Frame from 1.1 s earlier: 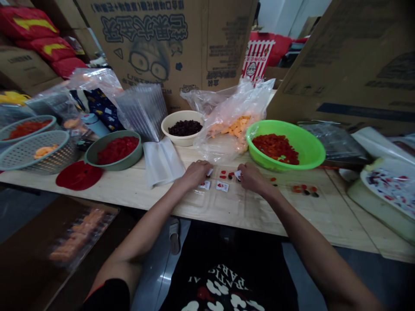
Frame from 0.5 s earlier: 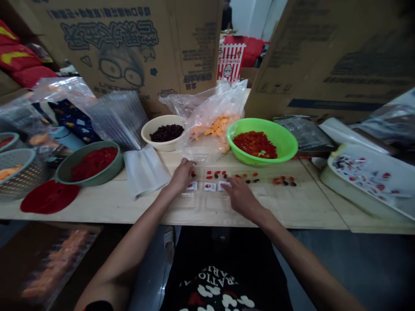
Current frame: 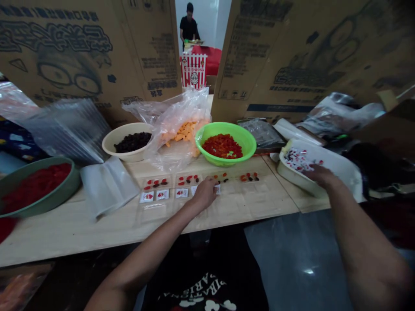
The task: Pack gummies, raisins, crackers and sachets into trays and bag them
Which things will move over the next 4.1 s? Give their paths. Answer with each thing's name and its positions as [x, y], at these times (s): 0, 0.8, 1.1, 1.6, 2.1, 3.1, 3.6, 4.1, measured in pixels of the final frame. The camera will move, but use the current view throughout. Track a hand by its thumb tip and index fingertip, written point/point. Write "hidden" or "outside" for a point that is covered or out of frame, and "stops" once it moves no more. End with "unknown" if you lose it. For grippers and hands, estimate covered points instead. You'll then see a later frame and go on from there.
white sachet with red logo: hidden [270, 162] [241, 172] [233, 182] [226, 191] stops
white sachet with red logo: hidden hidden hidden hidden hidden hidden [286, 169] [261, 188]
left hand: [214, 188]/[219, 187] [244, 180]/[241, 170] [242, 171]/[235, 173] [233, 200]/[230, 188] [211, 204]/[207, 189] [252, 192]/[253, 195] [253, 187]/[253, 186] [263, 212]/[256, 191]
right hand: [301, 164]/[298, 163] [269, 165]/[270, 167] [248, 173]/[245, 173] [295, 168]/[294, 168] [309, 162]/[308, 161] [293, 165]/[291, 166] [289, 168]/[287, 173] [264, 194]/[259, 185]

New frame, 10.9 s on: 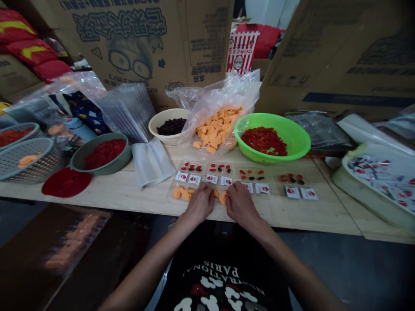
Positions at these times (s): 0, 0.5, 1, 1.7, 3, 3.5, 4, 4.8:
orange crackers: hidden hidden hidden [268, 195] [251, 199] stops
orange crackers: hidden hidden hidden hidden hidden hidden [302, 150] [303, 209]
left hand: [212, 194]/[214, 197] [200, 161]/[206, 160] [199, 139]/[201, 137] [249, 213]/[253, 213] unknown
right hand: [229, 197]/[226, 196] [216, 159]/[215, 161] [214, 138]/[211, 140] [274, 199]/[271, 195] [215, 141]/[214, 138] [225, 132]/[226, 127] [316, 148]/[312, 145] [331, 232]/[317, 215]

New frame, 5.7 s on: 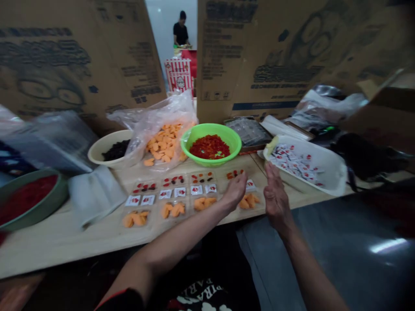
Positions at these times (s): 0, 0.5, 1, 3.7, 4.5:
stack of clear plastic lids: hidden hidden hidden [225, 126] [145, 203]
left hand: [246, 173]/[256, 178] [234, 200]/[239, 192] [153, 223]/[149, 201] [167, 184]/[175, 179] [143, 202]/[151, 201]
right hand: [263, 186]/[260, 167] [239, 186]/[233, 174] [202, 188]/[194, 177] [240, 135]/[236, 130] [154, 213]/[152, 192]

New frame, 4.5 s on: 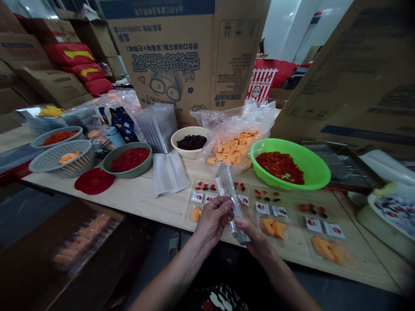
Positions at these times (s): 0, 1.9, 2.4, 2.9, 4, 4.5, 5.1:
stack of clear plastic lids: [231, 203] hidden [269, 177] [290, 171] stops
clear plastic lid: hidden hidden hidden hidden [246, 219] [238, 202] [242, 202]
left hand: [232, 201]/[230, 201] [217, 211]/[205, 195] [217, 199]/[207, 183] unknown

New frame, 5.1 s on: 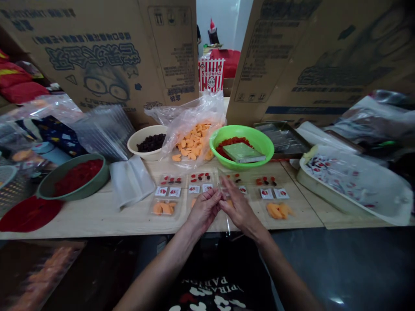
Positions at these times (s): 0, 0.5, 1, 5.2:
stack of clear plastic lids: [243, 153] [243, 153] [243, 153] [240, 168]
clear plastic lid: [200, 192] [201, 179] [202, 181] [204, 186]
clear plastic lid: [226, 203] [233, 197] [239, 200] [250, 198]
left hand: [221, 191]/[222, 194] [211, 183]/[204, 173] [218, 174]/[206, 165] [248, 161]/[246, 164]
right hand: [222, 200]/[225, 178] [220, 192]/[226, 179] [228, 196]/[229, 182] [251, 171]/[238, 174]

